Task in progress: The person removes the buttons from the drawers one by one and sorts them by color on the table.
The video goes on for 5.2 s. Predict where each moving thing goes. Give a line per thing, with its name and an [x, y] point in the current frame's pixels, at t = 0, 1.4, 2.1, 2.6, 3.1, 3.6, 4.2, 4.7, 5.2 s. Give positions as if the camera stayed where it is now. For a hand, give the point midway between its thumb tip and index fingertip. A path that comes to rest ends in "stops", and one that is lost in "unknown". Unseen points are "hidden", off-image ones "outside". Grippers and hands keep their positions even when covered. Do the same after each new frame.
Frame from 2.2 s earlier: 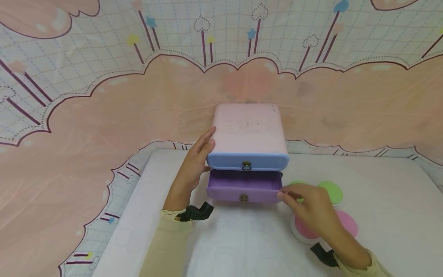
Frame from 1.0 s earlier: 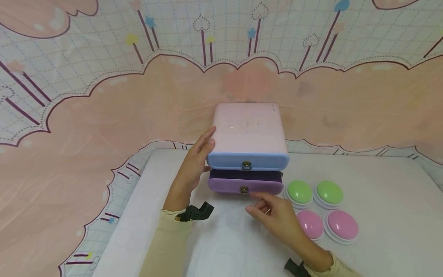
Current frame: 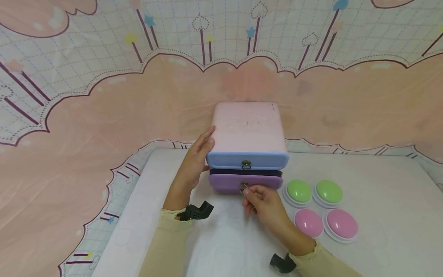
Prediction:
right hand: [239, 194] [239, 185] [242, 191] [243, 194] [239, 196] [239, 197] [240, 198] [240, 203] [240, 208]

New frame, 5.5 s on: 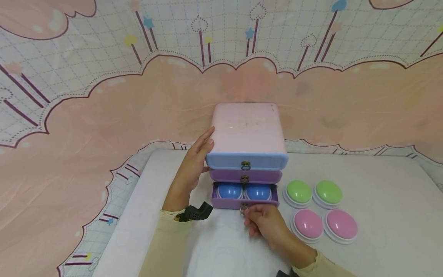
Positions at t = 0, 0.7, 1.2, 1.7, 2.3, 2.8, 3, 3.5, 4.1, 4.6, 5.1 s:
blue round push button: [258, 192] [258, 192] [258, 192] [258, 192] [258, 192] [258, 192] [258, 202] [258, 201] [258, 200] [258, 200] [261, 199]
right hand: [240, 213] [239, 220] [239, 226] [240, 233] [256, 207] [253, 199] [251, 200] [250, 201] [249, 200] [250, 199] [253, 197]

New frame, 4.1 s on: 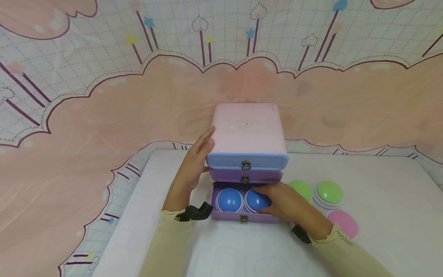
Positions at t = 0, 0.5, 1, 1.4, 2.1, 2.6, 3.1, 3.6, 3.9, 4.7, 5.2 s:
blue round push button: [258, 200] [258, 200] [261, 199] [262, 198] [269, 198] [280, 198] [299, 200] [312, 214] [317, 224] [318, 254] [321, 262]
right hand: [249, 200] [250, 199] [253, 197] [254, 196] [262, 196] [273, 196] [290, 200] [305, 215] [307, 226] [309, 255] [313, 269]

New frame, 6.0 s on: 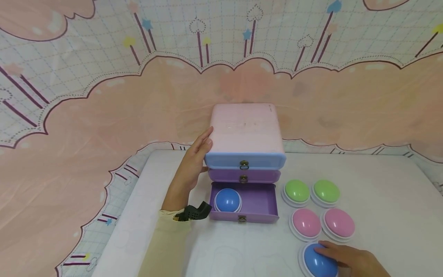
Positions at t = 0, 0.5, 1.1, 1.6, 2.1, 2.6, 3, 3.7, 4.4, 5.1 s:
blue round push button: [228, 200] [228, 200] [228, 200] [228, 200] [228, 200] [228, 200] [227, 201] [230, 200] [237, 200] [246, 199]
right hand: [312, 271] [310, 271] [290, 230] [253, 204] [231, 198] [220, 199] [217, 199] [220, 198] [227, 198] [236, 197]

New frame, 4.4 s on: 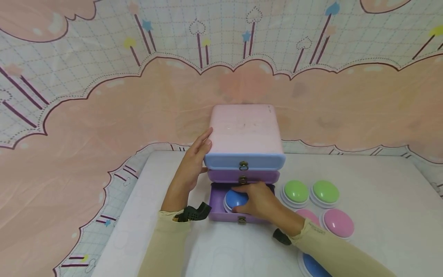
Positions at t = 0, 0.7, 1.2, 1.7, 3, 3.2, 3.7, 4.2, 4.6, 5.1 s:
blue round push button: [237, 201] [245, 200] [253, 200] [267, 199] [337, 226] [344, 234] [355, 250] [358, 258] [359, 261] [359, 268]
right hand: [227, 199] [236, 198] [244, 197] [258, 196] [327, 226] [333, 231] [344, 246] [347, 263] [347, 271] [345, 259]

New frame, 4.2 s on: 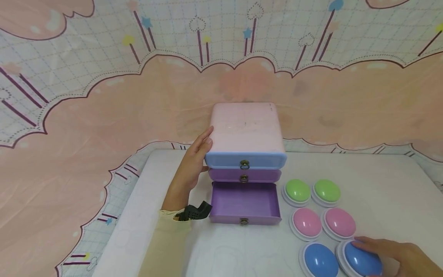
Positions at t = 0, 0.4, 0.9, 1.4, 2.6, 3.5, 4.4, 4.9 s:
blue round push button: [361, 259] [362, 262] [364, 268] stops
right hand: [349, 263] [348, 271] [346, 259] [323, 231] [261, 217] [262, 216] [259, 201] [239, 209]

